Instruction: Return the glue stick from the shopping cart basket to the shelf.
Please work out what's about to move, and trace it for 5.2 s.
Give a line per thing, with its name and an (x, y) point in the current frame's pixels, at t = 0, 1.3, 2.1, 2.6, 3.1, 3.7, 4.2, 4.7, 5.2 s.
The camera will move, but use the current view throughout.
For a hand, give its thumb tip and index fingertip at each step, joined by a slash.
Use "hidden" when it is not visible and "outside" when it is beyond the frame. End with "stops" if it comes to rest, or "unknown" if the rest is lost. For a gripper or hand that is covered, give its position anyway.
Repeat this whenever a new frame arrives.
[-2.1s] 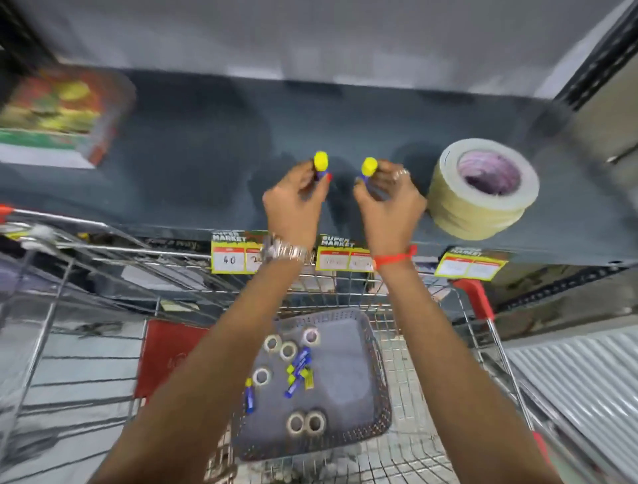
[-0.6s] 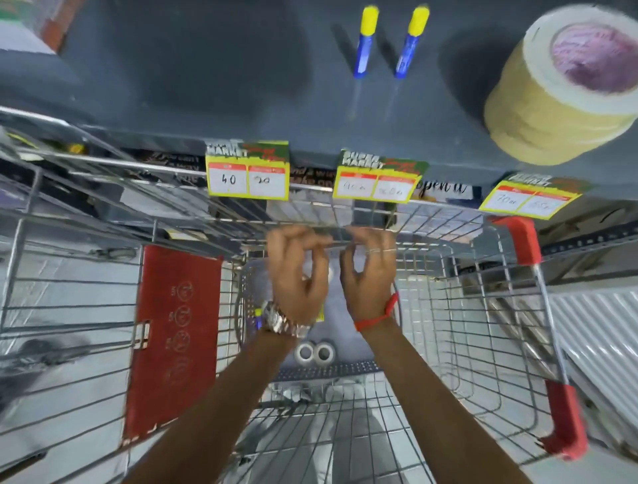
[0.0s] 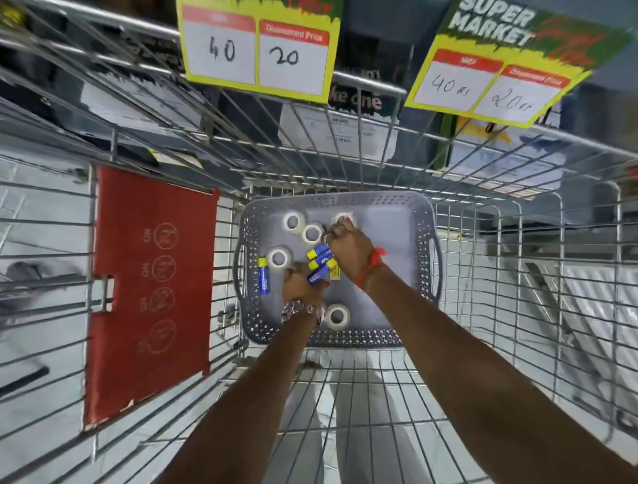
blue glue stick with yellow cap: (321, 271) (393, 64) outside outside stops
blue glue stick with yellow cap: (319, 250) (516, 82) outside outside stops
blue glue stick with yellow cap: (263, 275) (263, 275) (263, 275) (263, 271) (262, 267) (265, 264) (312, 232) outside outside
blue glue stick with yellow cap: (320, 260) (320, 260) (320, 260) (320, 260) (315, 251) (322, 254) (355, 225) outside outside
left hand: (325, 278)/(310, 273) (394, 88)/(379, 78) outside (315, 226)/(308, 202) (286, 287)/(266, 270) (273, 269)/(252, 267) (316, 249)/(305, 232) outside outside
right hand: (346, 271)/(343, 267) (485, 83)/(505, 69) outside (410, 191)/(417, 158) (345, 266)/(335, 251) (338, 266)/(335, 272) (349, 229)/(354, 204) outside outside

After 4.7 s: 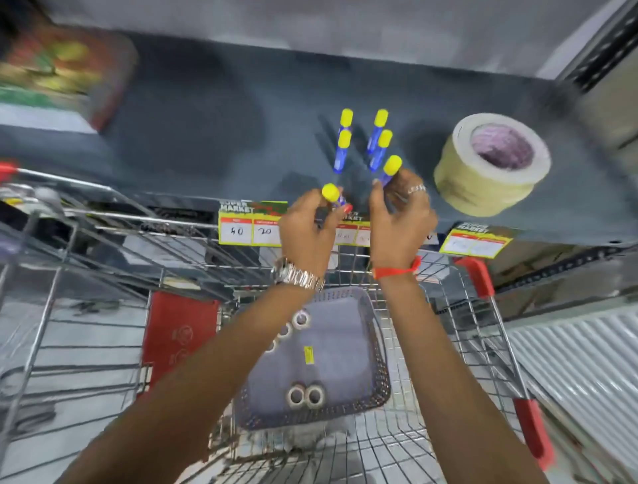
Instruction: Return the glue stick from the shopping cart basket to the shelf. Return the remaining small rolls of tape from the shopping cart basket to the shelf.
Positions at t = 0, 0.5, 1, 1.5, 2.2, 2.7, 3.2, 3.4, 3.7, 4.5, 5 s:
blue glue stick with yellow cap: (336, 198) (341, 164) (342, 171) stops
small tape roll with pink tab: (301, 319) (301, 319) (301, 318) (300, 316) (312, 312) (286, 214) (272, 140) stops
small clear tape roll: (284, 330) (284, 330) (283, 328) (283, 327) (288, 326) (227, 226) (240, 139) (239, 139) stops
small clear tape roll: (271, 345) (271, 345) (271, 345) (271, 345) (271, 345) (271, 345) (271, 345) (271, 345) (271, 345) (286, 346) (295, 347)
left hand: (347, 202)/(336, 205) (345, 174)/(336, 172) (302, 235)/(280, 209) (284, 335)/(280, 324) (293, 339)/(287, 333) (238, 239)/(228, 232) (234, 146)/(233, 131) (233, 147)/(231, 127) (231, 229)/(231, 204) unknown
right hand: (378, 181)/(386, 172) (373, 177)/(380, 172) (393, 225)/(413, 220) (307, 317)/(306, 313) (311, 324)/(313, 312) (284, 233)/(285, 218) (289, 144)/(280, 139) (287, 151)/(279, 129) (284, 257)/(274, 250) unknown

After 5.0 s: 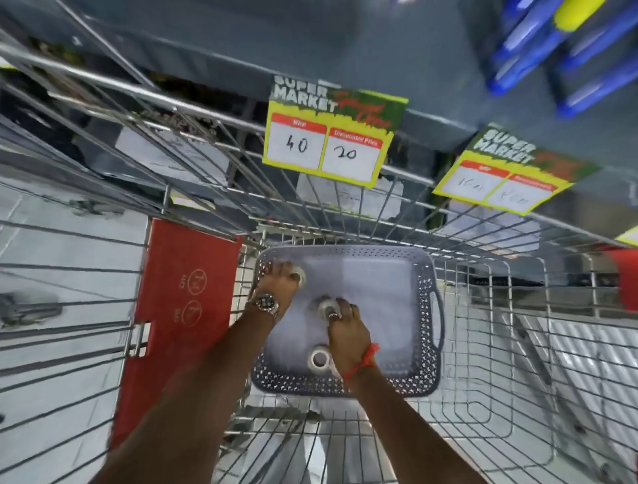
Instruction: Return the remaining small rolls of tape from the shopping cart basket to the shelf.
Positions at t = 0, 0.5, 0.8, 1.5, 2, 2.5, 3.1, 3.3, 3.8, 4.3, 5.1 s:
small clear tape roll: (296, 275) (295, 317) (295, 351) (298, 324) (300, 295) outside outside outside outside stops
small clear tape roll: (328, 308) (359, 286) (380, 292) (356, 319) (352, 291) outside outside outside outside stops
left hand: (283, 291)/(284, 278) (315, 264)/(315, 270) (300, 308)/(305, 281) (276, 329)/(281, 305) (313, 300)/(290, 264) outside outside outside (357, 52)/outside (312, 359)/(316, 324) (325, 367)/(323, 345)
right hand: (335, 326)/(326, 324) (347, 301)/(345, 285) (366, 302)/(375, 289) (353, 329)/(357, 297) (332, 304)/(354, 266) (393, 25)/outside outside outside (411, 115)/(413, 49) (342, 367)/(350, 335) (330, 393)/(340, 357)

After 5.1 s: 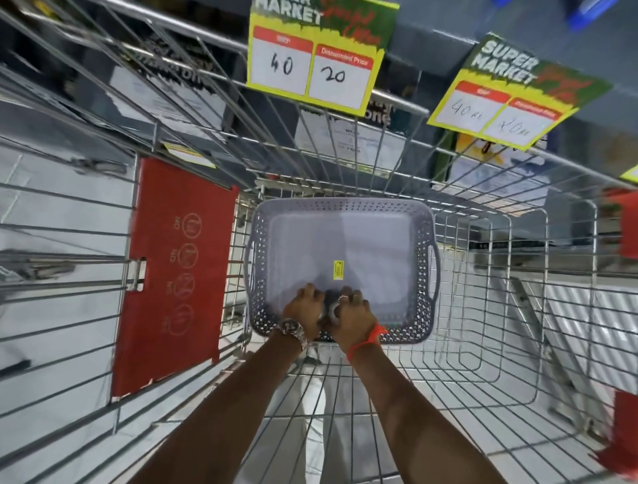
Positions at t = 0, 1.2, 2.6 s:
small clear tape roll: (322, 313) hidden outside
small clear tape roll: (337, 311) outside outside
left hand: (322, 318)/(321, 298) outside outside
right hand: (325, 340)/(336, 308) outside outside

